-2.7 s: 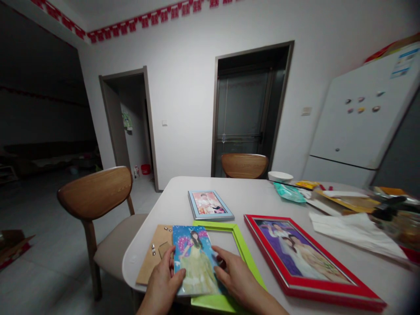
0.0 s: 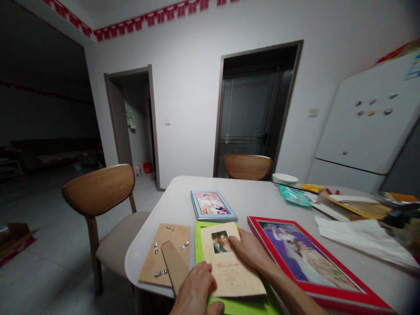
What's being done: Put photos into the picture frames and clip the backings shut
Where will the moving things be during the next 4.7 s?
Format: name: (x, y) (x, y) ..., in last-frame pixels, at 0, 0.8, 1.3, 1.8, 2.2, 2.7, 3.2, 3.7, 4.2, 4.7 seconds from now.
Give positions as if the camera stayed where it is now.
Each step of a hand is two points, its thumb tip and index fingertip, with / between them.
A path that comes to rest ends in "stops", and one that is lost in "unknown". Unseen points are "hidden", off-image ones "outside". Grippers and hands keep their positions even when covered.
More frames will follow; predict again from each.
lime green picture frame: (230, 264) (230, 264) (230, 264) (230, 264) (230, 264) (222, 264) (225, 264) (222, 266) (219, 260) (217, 261)
brown backing board of the green frame: (167, 255) (170, 256) (163, 254) (217, 256) (219, 259) stops
left hand: (217, 310)/(221, 291) (170, 287)/(174, 264) (167, 288)/(169, 256) (217, 294)/(214, 260) (216, 291)/(219, 265) (219, 302)/(217, 272) outside/(215, 282) outside/(214, 290) outside/(213, 298) outside/(213, 296)
right hand: (233, 236)/(229, 236) (187, 279)/(187, 254) (181, 279)/(171, 254) (238, 274)/(226, 258) (243, 282)/(231, 268) (240, 289)/(228, 279) (232, 254)/(232, 259) (230, 261)/(224, 259) (206, 261)/(201, 262) (207, 262)/(198, 258)

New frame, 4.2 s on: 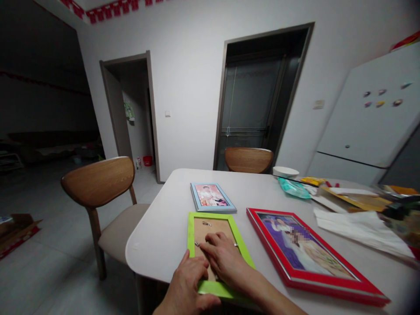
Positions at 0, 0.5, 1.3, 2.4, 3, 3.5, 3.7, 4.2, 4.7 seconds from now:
lime green picture frame: (219, 251) (218, 251) (217, 252) (219, 250) (234, 235) (273, 217) (312, 231) (302, 240) (305, 243)
brown backing board of the green frame: (217, 249) (217, 249) (217, 249) (218, 249) (234, 230) hidden hidden hidden hidden
yellow-dress photo with paper insert: hidden hidden hidden hidden hidden (271, 214) (308, 227) (300, 237) (303, 241)
left hand: (223, 307)/(211, 284) (223, 305)/(211, 283) (220, 308)/(208, 283) (214, 304)/(209, 280) (227, 277)/(223, 272) (279, 241)/(259, 216) (297, 264)/(277, 232) (270, 258)/(267, 239) (221, 228)/(216, 218)
right hand: (205, 251)/(200, 251) (206, 252)/(197, 248) (205, 221)/(209, 225) (231, 286)/(222, 287) (252, 248)/(235, 244) (306, 221)/(294, 211) (340, 228)/(327, 218) (336, 240)/(322, 231) (239, 246)/(234, 229)

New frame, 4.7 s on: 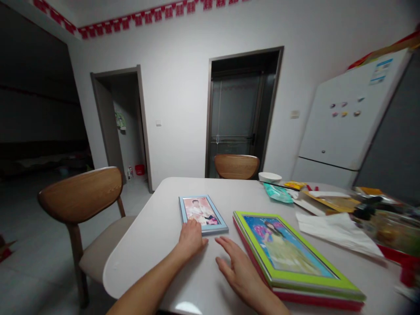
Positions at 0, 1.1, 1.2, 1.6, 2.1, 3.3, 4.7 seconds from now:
light blue picture frame: (201, 214) (190, 250) (189, 249) (198, 259) (203, 260) (201, 259) (203, 262)
brown backing board of the blue frame: hidden (190, 247) (190, 247) (197, 257) (201, 257) stops
left hand: (206, 240)/(202, 230) (184, 278)/(173, 255) (178, 282)/(161, 254) (180, 299)/(174, 268) (193, 300)/(187, 269) (192, 303)/(185, 279) (193, 308)/(186, 288)
right hand: (221, 259)/(217, 240) (201, 275)/(199, 250) (202, 277)/(199, 253) (210, 277)/(205, 261) (210, 251)/(208, 256) (192, 265)/(190, 264) (198, 239)/(193, 232)

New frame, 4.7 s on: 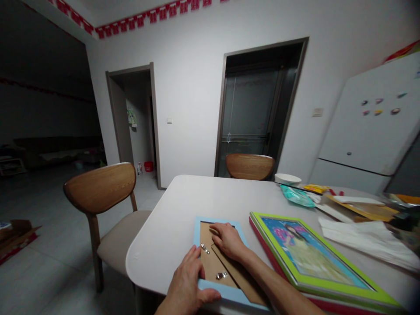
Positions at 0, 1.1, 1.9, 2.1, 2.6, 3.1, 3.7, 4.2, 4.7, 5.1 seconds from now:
light blue picture frame: (224, 258) (223, 258) (226, 259) (226, 259) (230, 262) (224, 260) (222, 276) (222, 283) stops
brown backing board of the blue frame: (222, 255) (221, 254) (171, 248) (172, 249) (163, 250) stops
pink portrait photo with paper insert: hidden hidden (223, 256) (223, 256) (228, 259) (215, 237) (191, 247) (209, 236) (231, 255) (224, 257)
left hand: (214, 301)/(207, 280) (213, 295)/(207, 262) (157, 248)/(155, 239) (158, 254)/(155, 238) (177, 267)/(184, 253) (217, 256)/(221, 231) (169, 236)/(164, 227) (186, 235)/(182, 225) (210, 257)/(208, 244) (217, 286)/(219, 275)
right hand: (215, 236)/(210, 228) (232, 262)/(224, 246) (238, 255)/(235, 241) (242, 254)/(241, 239) (251, 249)/(247, 230) (240, 239)/(241, 220) (233, 256)/(232, 241) (228, 272)/(220, 272) (238, 237)/(217, 232) (238, 232)/(230, 223)

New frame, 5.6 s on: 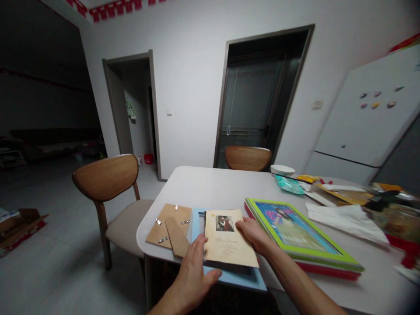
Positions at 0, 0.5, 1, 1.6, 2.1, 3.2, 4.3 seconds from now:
light blue picture frame: (225, 247) (222, 247) (214, 242) (217, 241) (231, 243) (231, 243) (215, 238)
brown backing board of the blue frame: (171, 227) (171, 227) (171, 227) (171, 227) (171, 229) (194, 228) (223, 231)
pink portrait photo with paper insert: (228, 237) (221, 240) (213, 238) (217, 239) (231, 242) (231, 242) hidden
left hand: (217, 275)/(209, 239) (221, 286)/(219, 262) (216, 284)/(218, 262) (215, 283)/(218, 267) (160, 261)/(161, 239) (185, 250)/(180, 229) (219, 269)/(220, 256)
right hand: (235, 228)/(227, 224) (230, 224)/(228, 219) (221, 234)/(222, 223) (223, 253)/(220, 249) (174, 251)/(177, 236) (206, 251)/(196, 234) (238, 250)/(231, 241)

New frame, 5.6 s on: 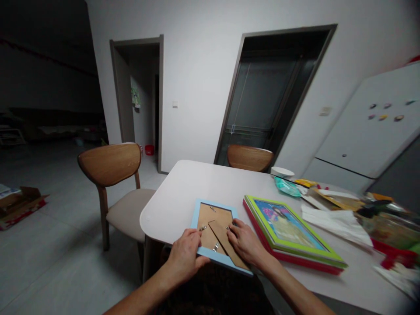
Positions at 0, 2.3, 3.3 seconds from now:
light blue picture frame: (218, 233) (396, 223) (334, 226)
pink portrait photo with paper insert: hidden (305, 199) (326, 222)
left hand: (207, 261)/(205, 244) (270, 220)/(272, 211) (276, 249)/(266, 216)
right hand: (229, 229)/(228, 234) (286, 214)/(273, 214) (314, 230)/(311, 242)

